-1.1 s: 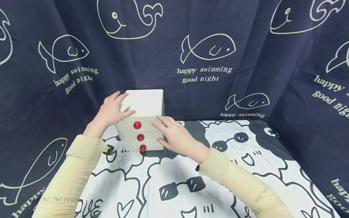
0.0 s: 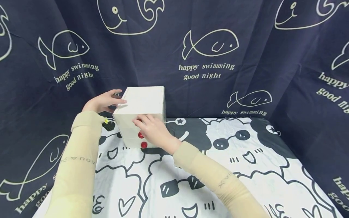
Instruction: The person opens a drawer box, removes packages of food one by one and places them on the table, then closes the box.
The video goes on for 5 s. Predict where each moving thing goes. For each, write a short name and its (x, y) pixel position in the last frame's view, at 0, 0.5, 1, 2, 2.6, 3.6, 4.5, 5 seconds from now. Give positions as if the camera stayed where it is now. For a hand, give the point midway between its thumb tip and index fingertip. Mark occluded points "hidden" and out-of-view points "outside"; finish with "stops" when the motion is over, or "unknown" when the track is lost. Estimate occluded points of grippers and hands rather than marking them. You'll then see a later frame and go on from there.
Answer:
white top drawer with red knob: (132, 121) (132, 121) (132, 120) (131, 120) (131, 121) (136, 123) (135, 131) (134, 134)
right hand: (140, 125) (139, 123) (139, 123) (138, 123) (138, 126) (135, 131) (133, 140) (131, 143)

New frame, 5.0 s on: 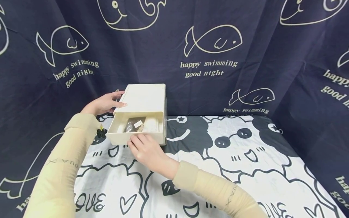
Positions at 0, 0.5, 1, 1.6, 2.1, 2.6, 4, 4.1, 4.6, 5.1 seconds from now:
clear plastic food packet: (141, 125) (141, 125) (141, 125) (141, 125) (141, 125) (141, 125) (129, 124) stops
right hand: (133, 142) (133, 146) (132, 146) (131, 131) (144, 128) (146, 131) (143, 133) stops

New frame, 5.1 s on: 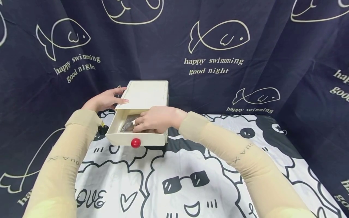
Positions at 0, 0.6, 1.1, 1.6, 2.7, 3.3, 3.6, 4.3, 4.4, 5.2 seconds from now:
clear plastic food packet: (131, 124) (135, 122) (134, 121) (132, 122) (128, 126) (126, 119) (130, 116) (167, 97) (174, 96) (195, 104)
right hand: (144, 131) (149, 124) (149, 122) (146, 123) (143, 111) (148, 96) (154, 90) (192, 75) (198, 74) (214, 90)

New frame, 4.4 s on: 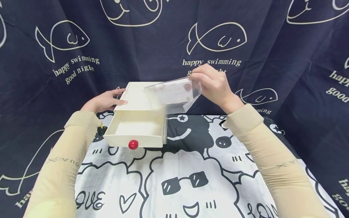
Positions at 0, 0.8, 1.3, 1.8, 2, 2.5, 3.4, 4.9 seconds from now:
clear plastic food packet: (174, 95) (194, 105) (196, 111) (193, 115) (194, 116) (195, 119) (194, 120) (189, 113)
right hand: (197, 74) (213, 91) (213, 101) (208, 107) (208, 108) (210, 114) (210, 126) (197, 116)

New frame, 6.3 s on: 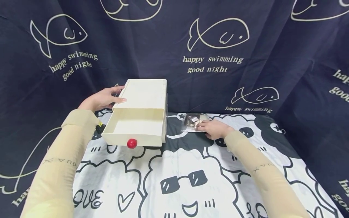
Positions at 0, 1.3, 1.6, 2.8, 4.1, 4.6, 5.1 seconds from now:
white top drawer with red knob: (134, 129) (134, 129) (134, 129) (135, 129) (136, 126) (137, 125) (138, 121)
right hand: (204, 133) (180, 119) (167, 126) (133, 148) (135, 144) (134, 141) (136, 134)

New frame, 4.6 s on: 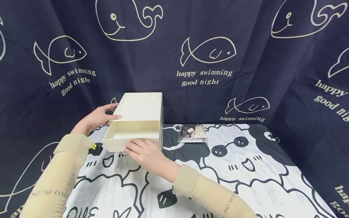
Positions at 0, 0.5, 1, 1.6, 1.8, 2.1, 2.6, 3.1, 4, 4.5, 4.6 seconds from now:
white top drawer with red knob: (133, 135) (134, 132) (134, 128) stops
right hand: (130, 151) (131, 144) (134, 138) (135, 134) (135, 132) (135, 130) (135, 131) (137, 141) (138, 143) stops

